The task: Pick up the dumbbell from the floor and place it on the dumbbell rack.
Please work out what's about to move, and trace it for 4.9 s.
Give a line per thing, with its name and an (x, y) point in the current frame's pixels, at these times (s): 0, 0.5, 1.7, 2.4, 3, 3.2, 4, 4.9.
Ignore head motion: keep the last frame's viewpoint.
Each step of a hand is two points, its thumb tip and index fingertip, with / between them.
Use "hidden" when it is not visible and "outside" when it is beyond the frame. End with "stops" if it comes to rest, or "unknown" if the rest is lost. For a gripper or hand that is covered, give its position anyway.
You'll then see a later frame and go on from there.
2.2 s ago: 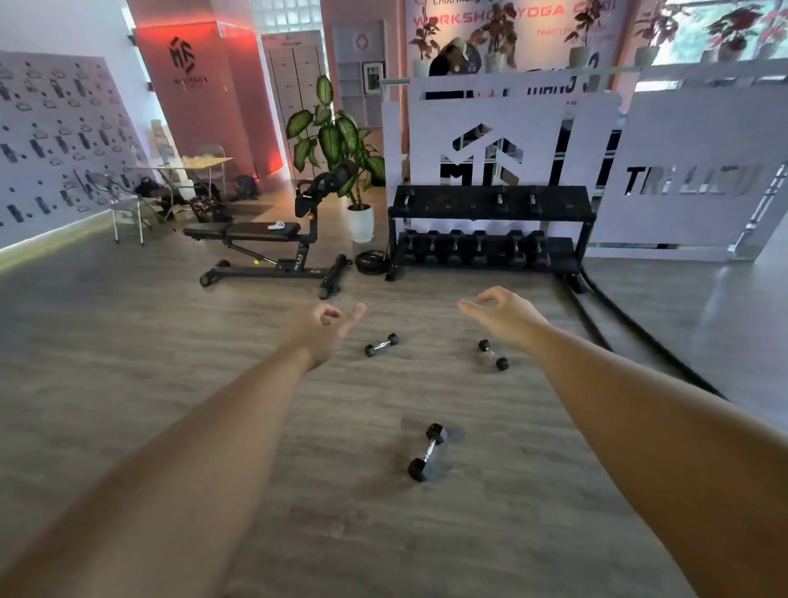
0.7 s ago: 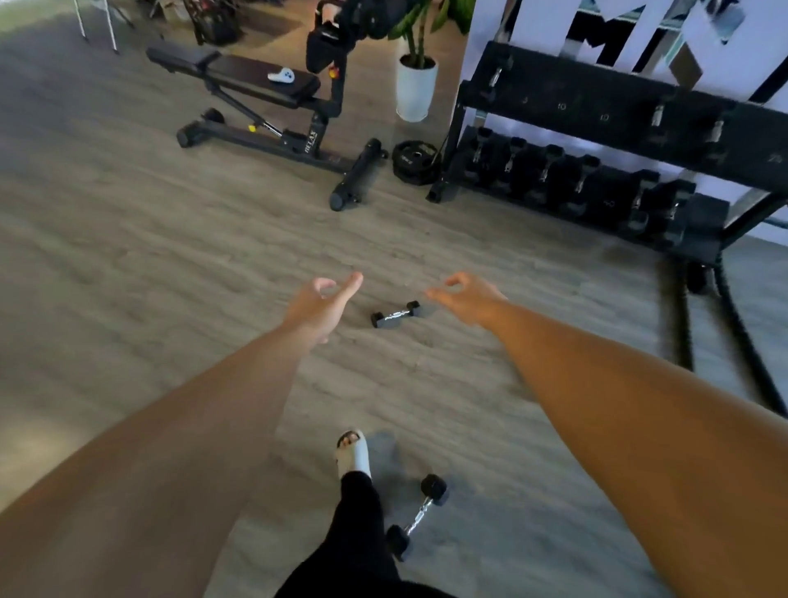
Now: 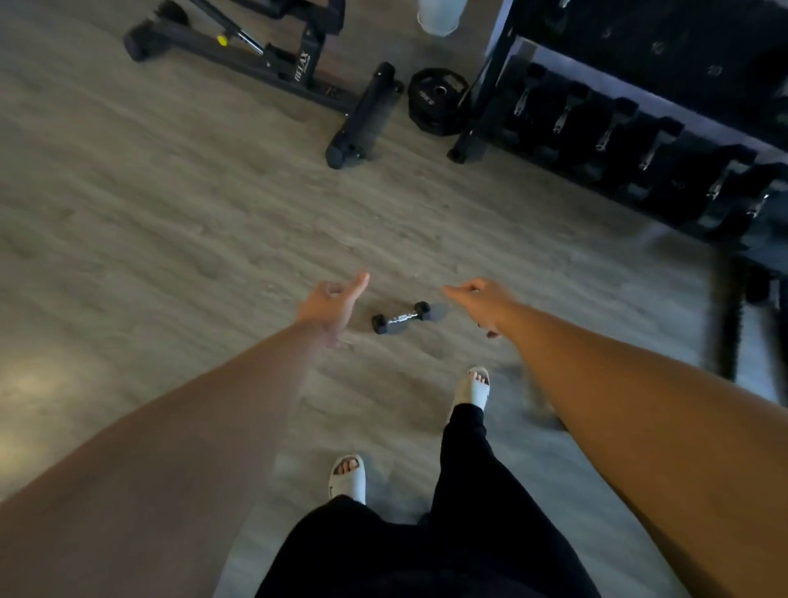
small black hex dumbbell: (401, 318) (401, 318) (406, 268) (579, 45) outside outside (632, 7) (620, 19)
left hand: (368, 267)/(354, 295) (387, 243)/(382, 272) (393, 250)/(382, 254) (589, 9)/outside outside outside outside outside
right hand: (441, 283)/(458, 299) (440, 256)/(448, 264) (427, 260)/(432, 267) (592, 68)/(589, 87) (682, 24)/(673, 55) (727, 3)/(707, 41) (635, 17)/(626, 48) (580, 6)/(571, 33)

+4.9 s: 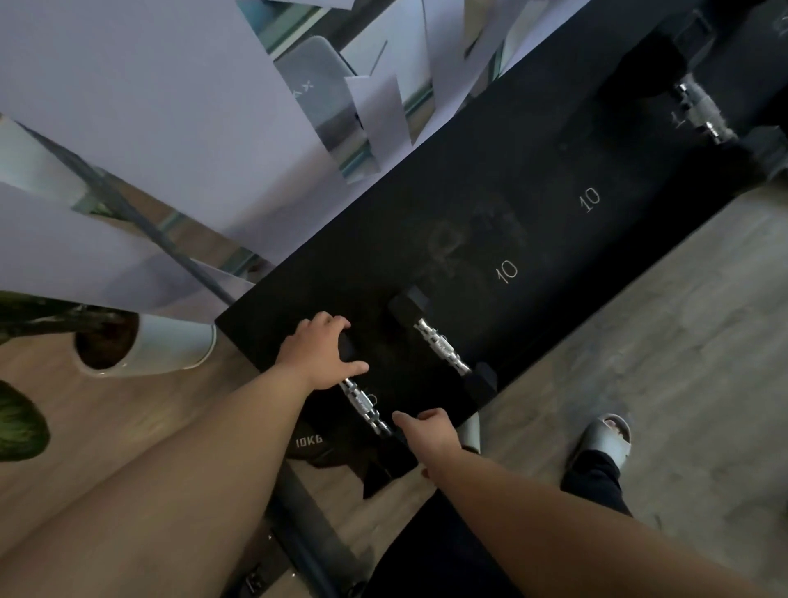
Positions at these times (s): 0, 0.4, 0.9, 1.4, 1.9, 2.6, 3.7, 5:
medium black hex dumbbell: (363, 404) (361, 401) (381, 384) (537, 262) (631, 190) (614, 199) (608, 194) (608, 194)
left hand: (367, 365)/(349, 322) (353, 374)/(345, 325) (359, 361)/(351, 310) (516, 235)/(502, 178) (607, 163)/(603, 110) (587, 169)/(556, 123) outside outside
right hand: (396, 410)/(420, 416) (380, 420)/(414, 415) (406, 403)/(438, 386) (555, 285)/(584, 278) (633, 220)/(658, 222) (629, 243)/(656, 223) outside outside

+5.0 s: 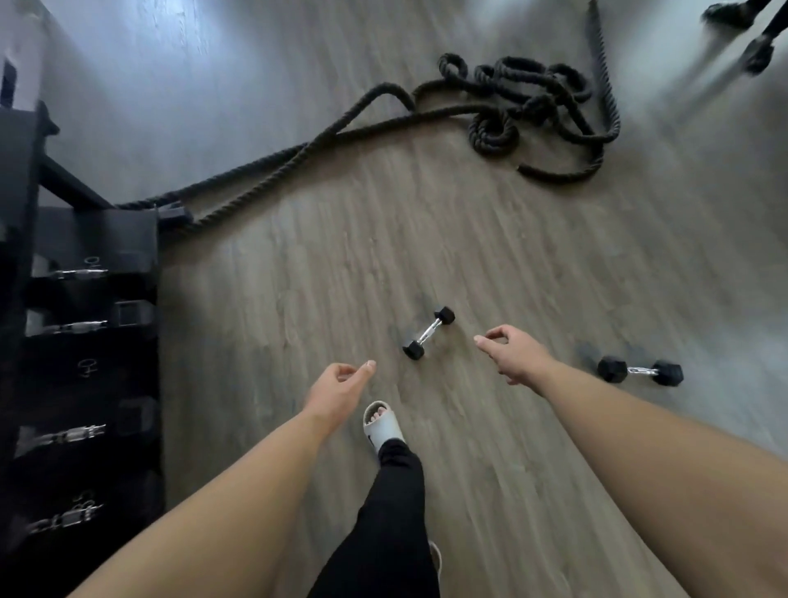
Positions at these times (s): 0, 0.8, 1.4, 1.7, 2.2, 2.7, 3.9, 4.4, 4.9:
small black hex dumbbell: (428, 333) (428, 333) (423, 332) (389, 313) (272, 369) outside outside outside outside
left hand: (373, 356)/(359, 370) (407, 328)/(395, 344) (408, 335)/(393, 342) (368, 311)/(345, 323) (215, 389)/(159, 405) outside outside outside outside
right hand: (473, 334)/(483, 339) (438, 302)/(450, 299) (430, 317)/(442, 313) (405, 294)/(419, 291) (303, 355)/(321, 349) outside outside outside outside

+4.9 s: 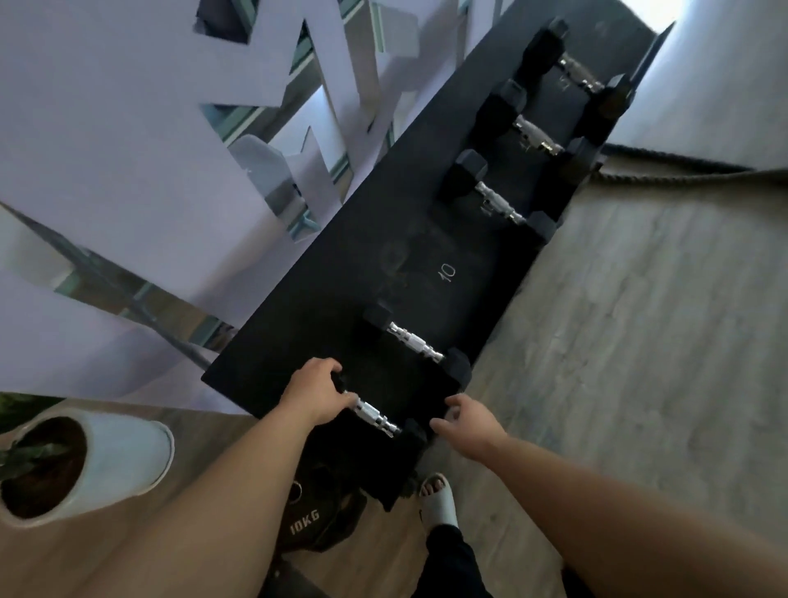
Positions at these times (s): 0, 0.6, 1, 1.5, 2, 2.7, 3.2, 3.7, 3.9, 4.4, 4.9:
left hand: (357, 395)/(344, 365) outside/(766, 253) outside outside outside outside outside outside outside outside outside
right hand: (429, 423)/(446, 404) outside outside outside outside outside outside outside outside outside outside

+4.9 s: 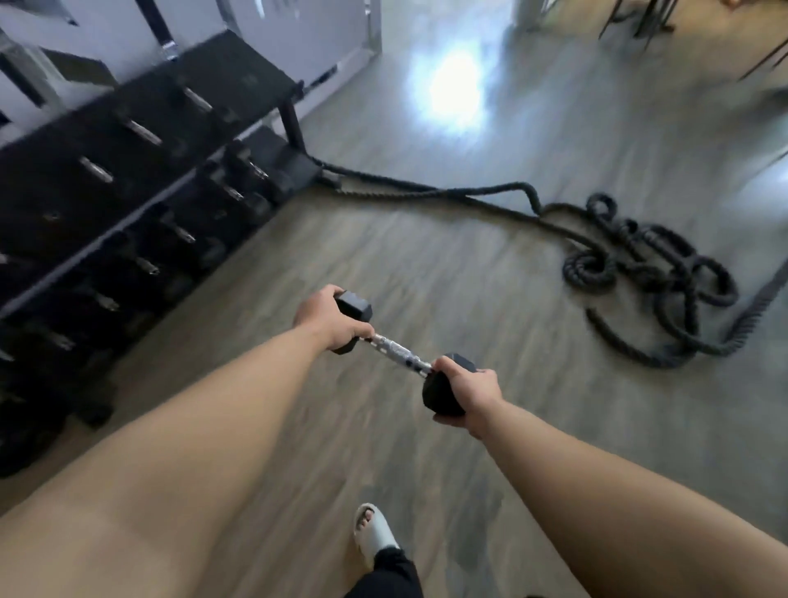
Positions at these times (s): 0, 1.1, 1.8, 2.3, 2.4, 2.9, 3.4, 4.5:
medium black hex dumbbell: (398, 353) (42, 208) (11, 193) (39, 200) (45, 203) (62, 209) stops
left hand: (368, 330)/(336, 291) (3, 185)/outside outside (11, 181)/(4, 160) (20, 186)/(13, 165) (35, 195)/(31, 173) (34, 197)/(30, 176) (42, 182)/(38, 177)
right hand: (418, 361)/(446, 369) (62, 211)/(104, 229) (23, 201)/(46, 219) (54, 203)/(94, 219) (60, 209)/(97, 216) (65, 229)/(94, 213) stops

